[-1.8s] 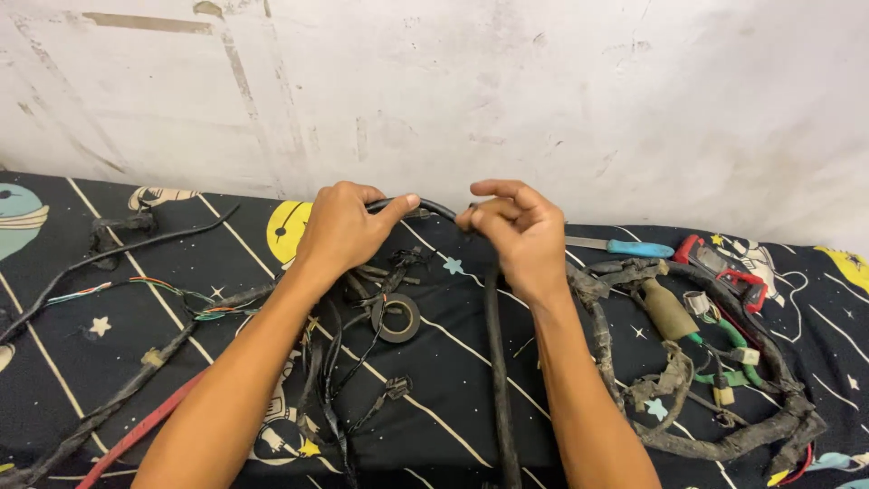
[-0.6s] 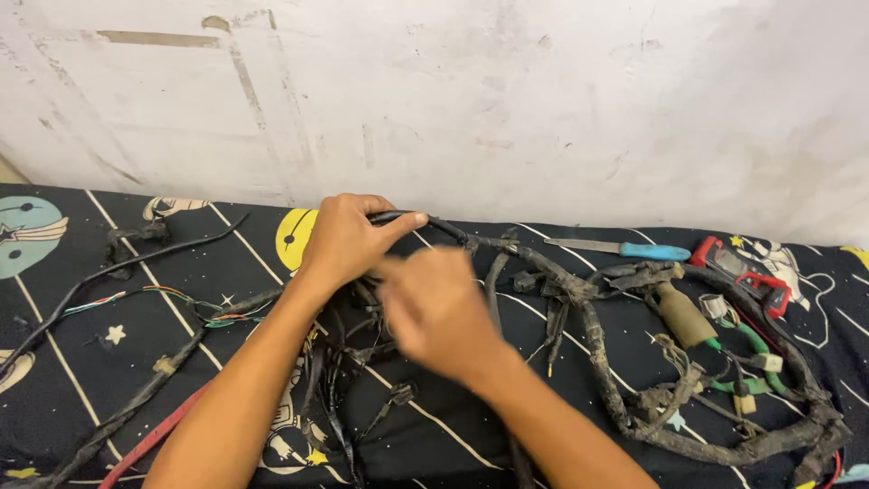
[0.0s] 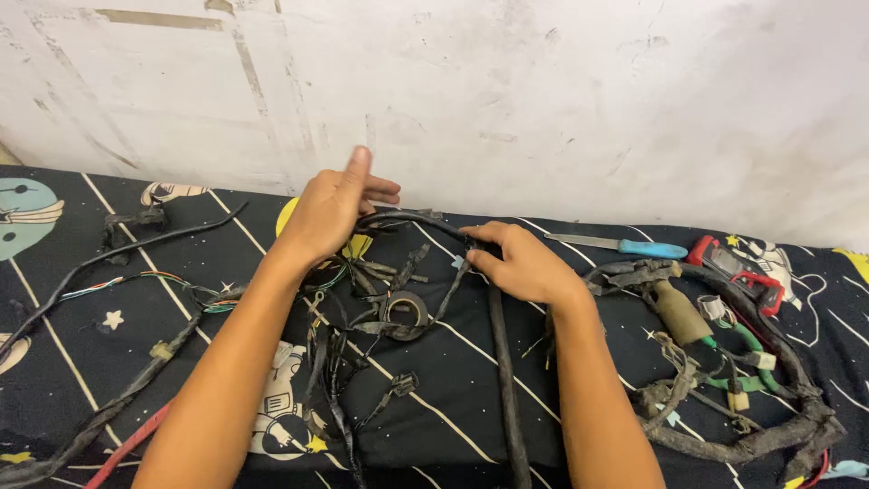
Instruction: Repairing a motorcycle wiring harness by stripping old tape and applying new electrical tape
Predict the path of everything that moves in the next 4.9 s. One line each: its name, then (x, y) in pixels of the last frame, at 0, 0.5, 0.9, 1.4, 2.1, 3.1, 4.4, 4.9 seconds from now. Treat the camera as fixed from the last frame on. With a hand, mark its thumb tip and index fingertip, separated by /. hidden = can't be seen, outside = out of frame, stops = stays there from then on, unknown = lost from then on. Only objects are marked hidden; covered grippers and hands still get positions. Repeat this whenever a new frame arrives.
black motorcycle wiring harness: (455, 232) (457, 232) (464, 227) (458, 220) (452, 216) (458, 217) (443, 210) (461, 213)
left hand: (364, 149)/(399, 196) (417, 220)/(423, 174) (448, 173)/(457, 182) (437, 231)/(457, 219) (436, 231)/(445, 220) (442, 185)/(442, 177) (428, 219)/(414, 197) (413, 210)/(429, 187)
right hand: (470, 252)/(462, 234) (469, 251)/(466, 235) (468, 244)/(475, 216) (464, 237)/(469, 209) (457, 233)/(462, 208) (463, 202)/(456, 201) (463, 205)/(451, 207) (441, 248)/(432, 249)

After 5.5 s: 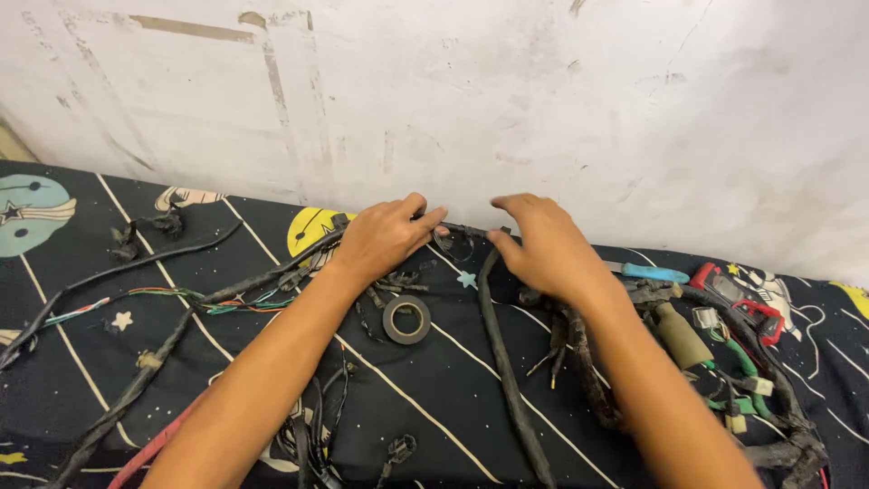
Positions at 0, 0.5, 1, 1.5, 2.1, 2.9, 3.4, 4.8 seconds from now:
left hand: (433, 230)/(444, 213) (437, 207)/(438, 205) (466, 280)/(473, 261) (469, 229)/(452, 236) (468, 225)/(458, 241) (454, 238)/(461, 244) (449, 239)/(457, 247) (445, 243)/(436, 246)
right hand: (494, 236)/(493, 200) (475, 240)/(466, 230) (484, 231)/(478, 233) (478, 236)/(473, 239) (478, 234)/(472, 238) (478, 237)/(471, 250) (461, 242)/(459, 239) (458, 264)/(465, 257)

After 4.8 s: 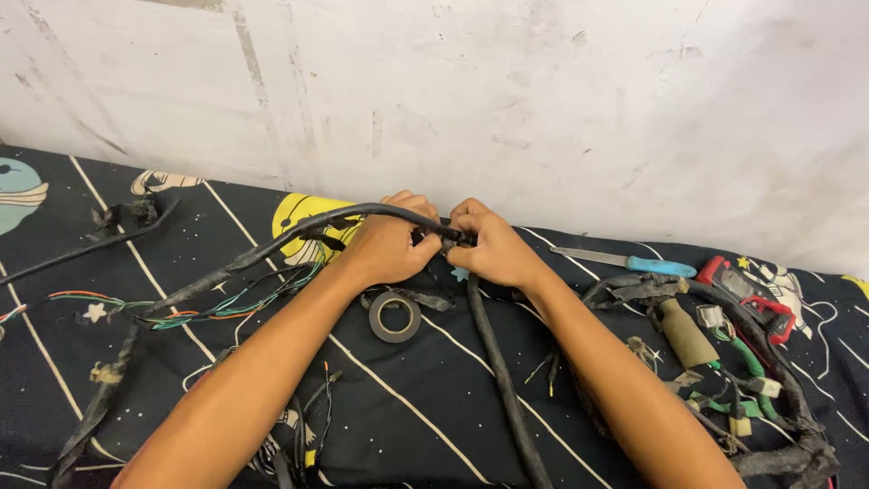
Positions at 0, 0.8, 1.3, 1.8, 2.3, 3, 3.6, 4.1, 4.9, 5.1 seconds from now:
black motorcycle wiring harness: (452, 235) (443, 238) (446, 236) (459, 240) (463, 243) (404, 226) (460, 242) (458, 239) (446, 237) (448, 231)
small scrap of old black tape: hidden hidden hidden (467, 202) (464, 214) (380, 204) (194, 223) (151, 215) hidden hidden
left hand: (437, 236)/(428, 238) (435, 240)/(416, 250) (432, 236)/(418, 249) (433, 239)/(425, 251) (432, 242)/(424, 249) (436, 245)/(430, 246) (430, 245)/(416, 251) (427, 244)/(418, 247) (428, 240)/(433, 240) (428, 229)/(436, 229)
right hand: (451, 257)/(459, 249) (431, 259)/(458, 258) (454, 253)/(450, 218) (476, 195)/(480, 202) (465, 218)/(474, 209) (400, 199)/(397, 202) (203, 204)/(192, 198) (176, 214)/(107, 180) (461, 242)/(453, 237) (459, 233)/(451, 233)

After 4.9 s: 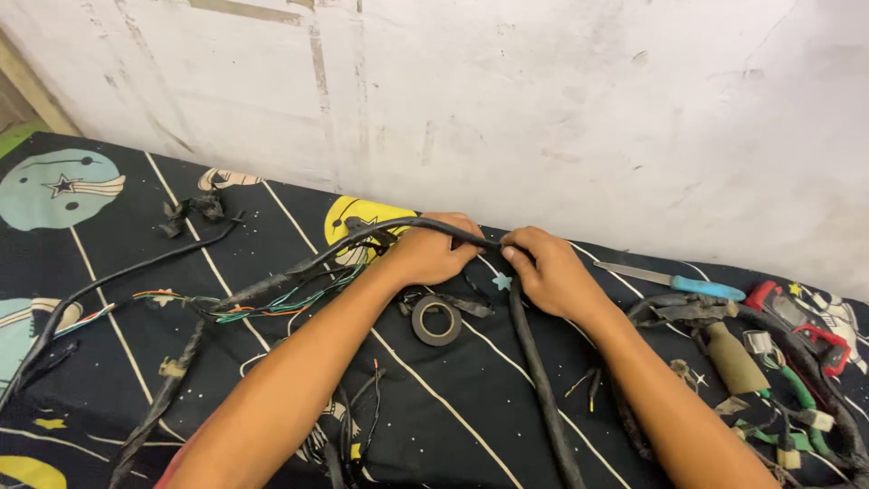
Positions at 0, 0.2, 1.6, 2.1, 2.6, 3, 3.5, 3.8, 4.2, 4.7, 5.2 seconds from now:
black motorcycle wiring harness: (493, 246) (495, 239) (501, 234) (509, 235) (509, 241) (514, 255) (523, 247) (521, 244) (514, 246) (514, 247) (508, 251)
long strip of old black tape: hidden hidden (509, 226) (520, 220) (512, 247) (503, 228) (494, 207) (525, 165) (429, 280) (467, 285) (479, 283)
left hand: (475, 248)/(479, 247) (475, 237)/(482, 238) (488, 216)/(488, 211) (502, 231)/(503, 221) (498, 245)/(496, 233) (500, 255)/(501, 239) (507, 251)/(508, 232) (505, 243)/(504, 227) (503, 243)/(503, 230) (499, 231)/(501, 231) (499, 238)/(502, 236)
right hand: (508, 252)/(499, 246) (506, 242)/(497, 242) (514, 253)/(519, 253) (528, 231)/(525, 215) (514, 217)/(501, 203) (486, 260)/(496, 257) (509, 201)/(507, 201) (513, 166)/(519, 150) (463, 301)/(436, 288) (512, 291)/(508, 267) (464, 289)/(469, 289)

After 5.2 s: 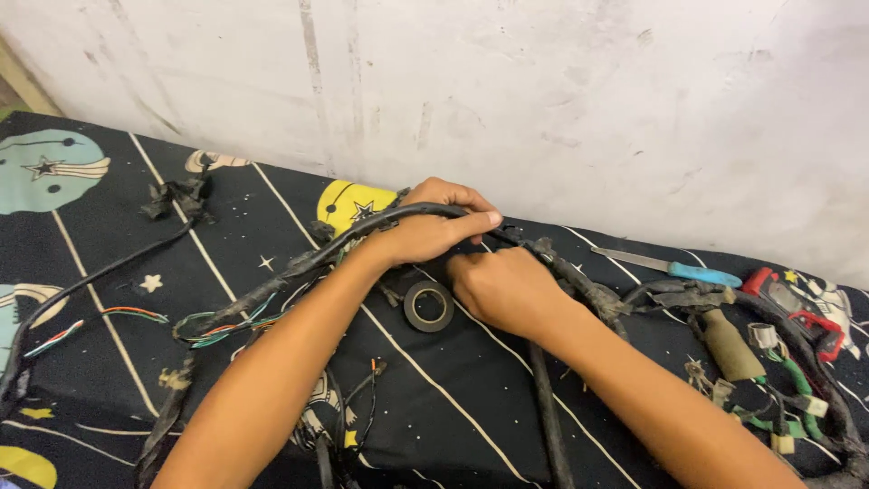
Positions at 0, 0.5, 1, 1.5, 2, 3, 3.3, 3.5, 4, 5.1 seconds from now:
long strip of old black tape: (476, 271) (489, 269) (501, 268) (528, 237) (434, 340) (441, 345) (441, 345) (441, 345) (441, 345) (569, 179)
left hand: (497, 224)/(500, 222) (496, 231)/(502, 222) (502, 232)/(478, 239) (492, 213)/(486, 231) (487, 192)/(479, 225) (495, 198)/(485, 229) (493, 196)/(485, 228) (496, 197)/(487, 231) (487, 206)/(483, 230) (491, 212)/(482, 240)
right hand: (461, 277)/(465, 277) (485, 291)/(479, 249) (514, 241)/(507, 248) (526, 251)/(518, 247) (464, 427)/(408, 374) (509, 245)/(517, 239) (500, 245)/(488, 233) (492, 261)/(485, 247) (544, 196)/(536, 184) (565, 211)/(581, 169)

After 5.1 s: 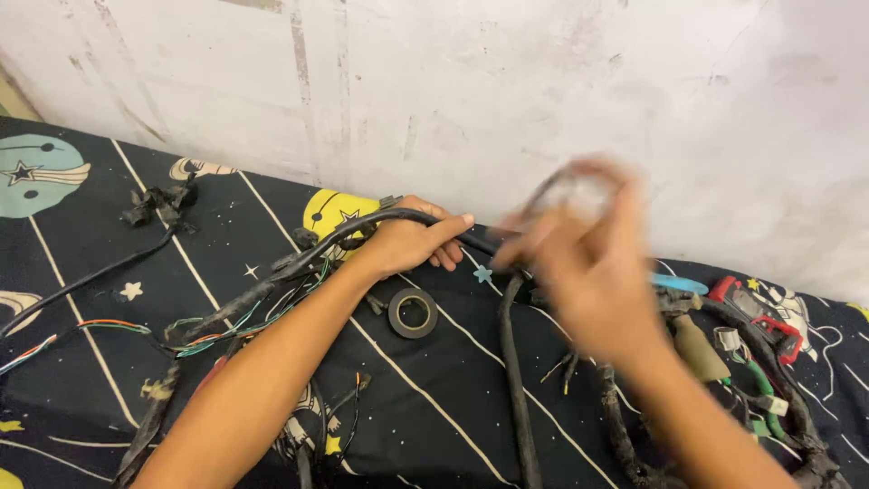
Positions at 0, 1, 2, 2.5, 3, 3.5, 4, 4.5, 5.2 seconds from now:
black motorcycle wiring harness: (483, 246) (490, 249) (496, 252) (497, 252) (496, 254) (499, 254) (501, 253) (498, 257) (471, 238)
long strip of old black tape: (546, 187) (415, 369) (415, 369) (415, 369) (448, 365) (548, 206) (466, 271) (642, 195) (492, 291)
left hand: (474, 219)/(466, 246) (470, 203)/(468, 235) (472, 204)/(472, 235) (471, 205)/(470, 234) (471, 207)/(468, 237) (470, 213)/(467, 241) (467, 199)/(459, 244) (473, 210)/(466, 250) (466, 209)/(458, 237)
right hand: (542, 217)/(557, 178) (492, 273)/(506, 283) (516, 222)/(481, 263) (520, 225)/(479, 238) (511, 228)/(486, 227) (551, 213)/(572, 174) (422, 352)/(432, 269) (580, 290)/(569, 241) (455, 350)/(469, 336)

